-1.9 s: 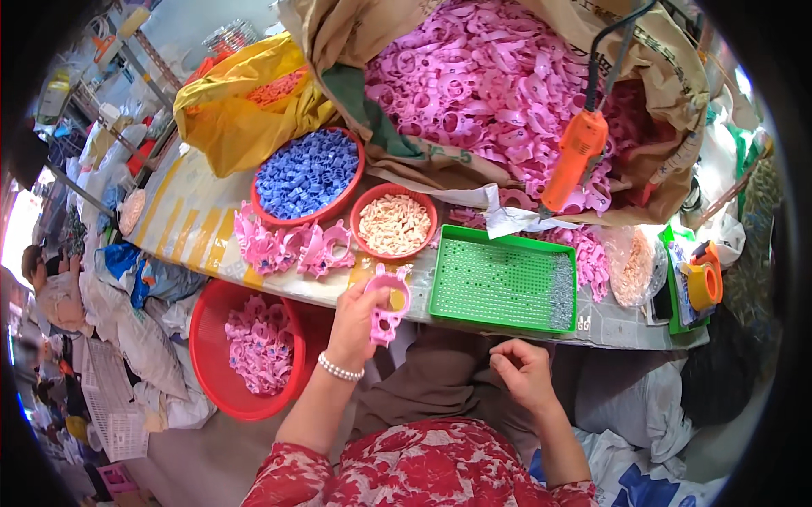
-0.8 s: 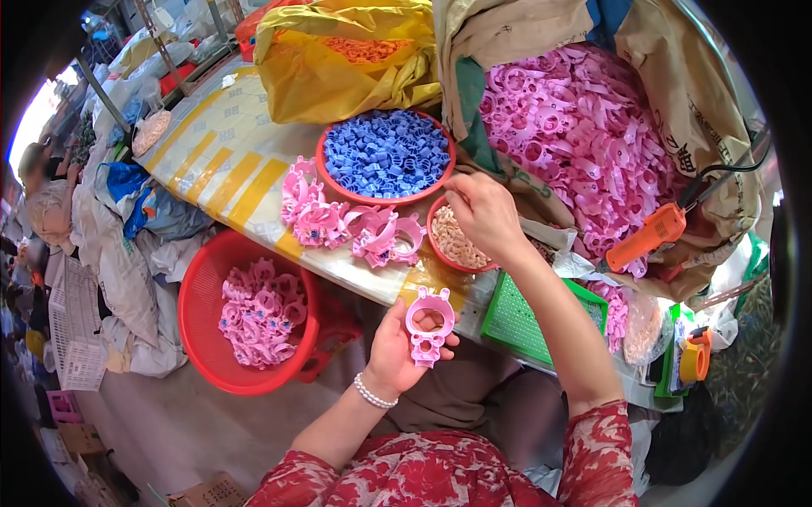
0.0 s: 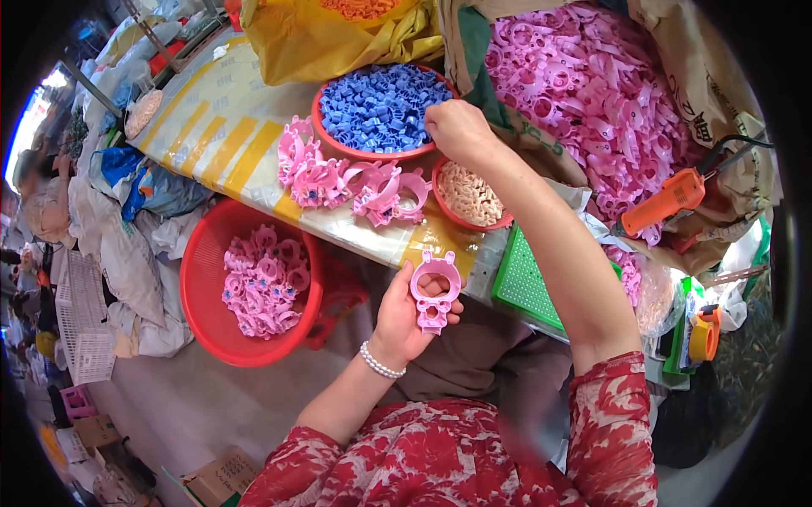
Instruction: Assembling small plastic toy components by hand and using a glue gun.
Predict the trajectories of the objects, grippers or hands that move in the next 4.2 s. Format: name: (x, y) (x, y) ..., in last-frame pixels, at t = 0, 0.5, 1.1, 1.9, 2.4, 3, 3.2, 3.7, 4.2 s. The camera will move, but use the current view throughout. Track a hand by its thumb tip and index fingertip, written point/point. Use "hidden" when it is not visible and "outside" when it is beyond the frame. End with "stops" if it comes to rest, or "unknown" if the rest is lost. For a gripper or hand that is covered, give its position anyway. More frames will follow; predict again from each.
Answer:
pink ring-shaped toy shell: (434, 292) (435, 297) (433, 286) (473, 291) (482, 302) (495, 311) (507, 313) (517, 317) (530, 337)
small blue plastic insert: hidden hidden (470, 208) (500, 310) (504, 326) hidden hidden hidden hidden
left hand: (406, 262)/(449, 269) (407, 268)/(448, 276) (427, 274)/(444, 267) (498, 302)/(486, 276) (461, 277)/(490, 275) (468, 286)/(507, 281) (482, 292)/(509, 275) (512, 337)/(513, 315) (525, 354)/(531, 329)
right hand: (433, 126)/(433, 125) (430, 135)/(432, 130) (478, 202)/(465, 191) (508, 309)/(509, 310) (510, 330)/(514, 323) (490, 327)/(519, 301) (499, 328)/(512, 309) (511, 338)/(520, 332) (548, 362)/(545, 354)

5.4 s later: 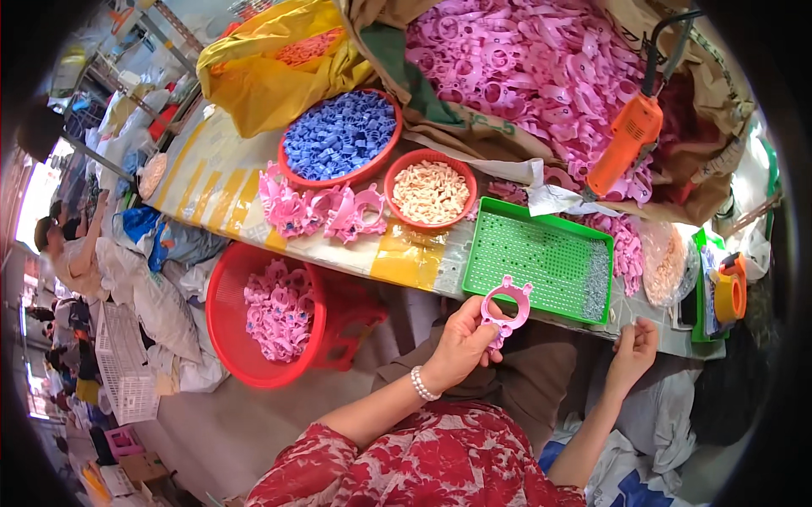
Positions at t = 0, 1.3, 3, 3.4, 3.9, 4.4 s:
pink ring-shaped toy shell: (504, 312) (483, 289) (490, 307) (493, 311) stops
small blue plastic insert: hidden (479, 312) (487, 332) (485, 334) (480, 339) hidden
small cream plastic piece: hidden (498, 311) (481, 328) (494, 330) (482, 329) hidden
left hand: (495, 324)/(498, 317) (462, 296)/(480, 284) (471, 328)/(496, 301) (471, 327)/(495, 308) (470, 327)/(495, 312) (474, 322)/(495, 301)
right hand: (629, 323)/(633, 321) (510, 314)/(509, 308) (507, 329)/(512, 315) (500, 336)/(503, 321) (497, 335)/(500, 324) (497, 322)/(531, 282)

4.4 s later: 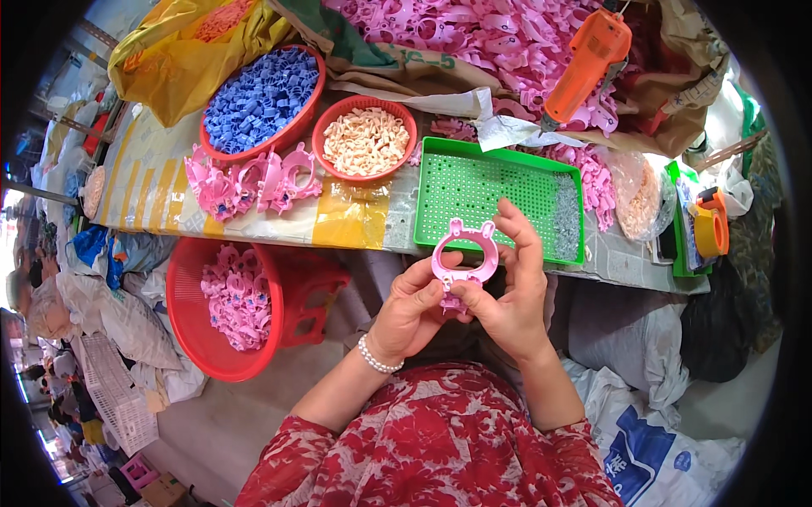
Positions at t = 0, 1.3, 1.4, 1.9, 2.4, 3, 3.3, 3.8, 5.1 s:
pink ring-shaped toy shell: (462, 265) (465, 273) (454, 273) (471, 271) (477, 268) (474, 274) (473, 277) (473, 275) (490, 285)
left hand: (435, 280)/(456, 252) (451, 283)/(457, 264) (443, 280)/(450, 260) (460, 284)/(466, 268) (462, 278)/(472, 267) (460, 282)/(471, 273) (459, 281)/(470, 273) (459, 284)/(469, 274) (477, 292)/(483, 280)
right hand: (462, 277)/(495, 227) (494, 284)/(503, 254) (519, 282)/(527, 259) (596, 263)/(600, 254) (595, 258)/(597, 260) (581, 258)/(584, 257) (617, 236)/(619, 233) (628, 197)/(627, 193) (522, 297)/(524, 290)

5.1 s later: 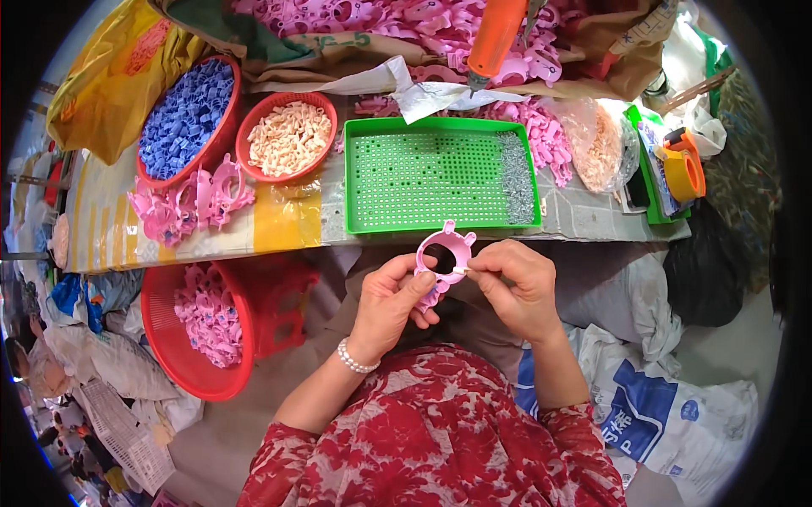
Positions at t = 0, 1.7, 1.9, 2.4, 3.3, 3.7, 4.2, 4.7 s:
pink ring-shaped toy shell: (441, 264) (379, 245) (348, 244) (339, 241) (360, 230) (354, 224) (362, 225) (375, 234)
small blue plastic insert: hidden hidden hidden hidden (362, 258) (362, 251) (369, 252) (382, 265)
small cream plastic piece: (459, 270) (367, 259) hidden hidden (348, 251) (346, 248) (355, 248) (366, 258)
small cream plastic piece: hidden hidden hidden hidden (400, 221) (388, 248) (407, 248) (389, 254)
left hand: (427, 273)/(434, 259) (370, 265)/(376, 247) (342, 267)/(345, 246) (334, 271)/(334, 242) (357, 266)/(357, 228) (359, 263)/(354, 223) (368, 265)/(358, 224) (384, 277)/(367, 232)
right hand: (476, 272)/(476, 264) (383, 143)/(375, 135) (319, 130)/(317, 127) (318, 135)/(318, 133) (408, 221)/(399, 216) (399, 253)/(398, 239) (410, 259)/(411, 246) (401, 257)/(400, 245)

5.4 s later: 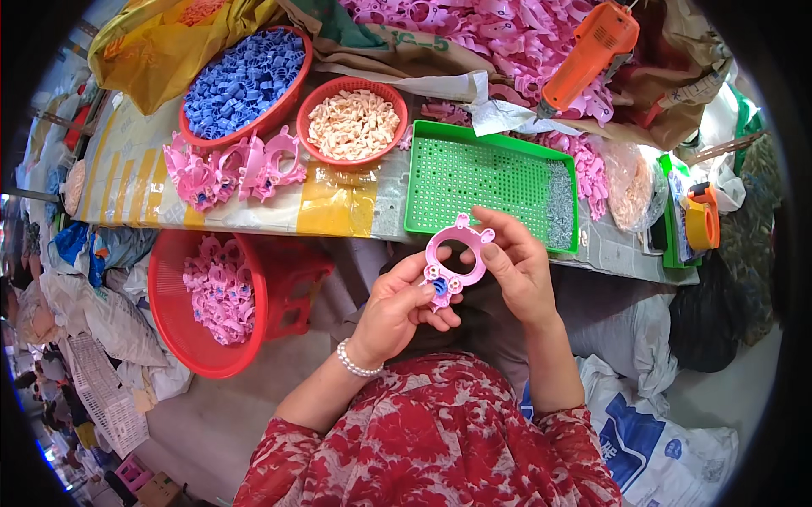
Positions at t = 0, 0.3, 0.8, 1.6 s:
pink ring-shaped toy shell: (453, 261) (453, 266) (464, 267) (467, 273)
left hand: (430, 283)/(445, 251) (446, 290)/(447, 251) (458, 292)/(456, 251) (470, 294)/(467, 260)
right hand: (488, 244)/(477, 214) (480, 257)/(469, 239) (489, 263)/(481, 245) (599, 217)/(603, 215)

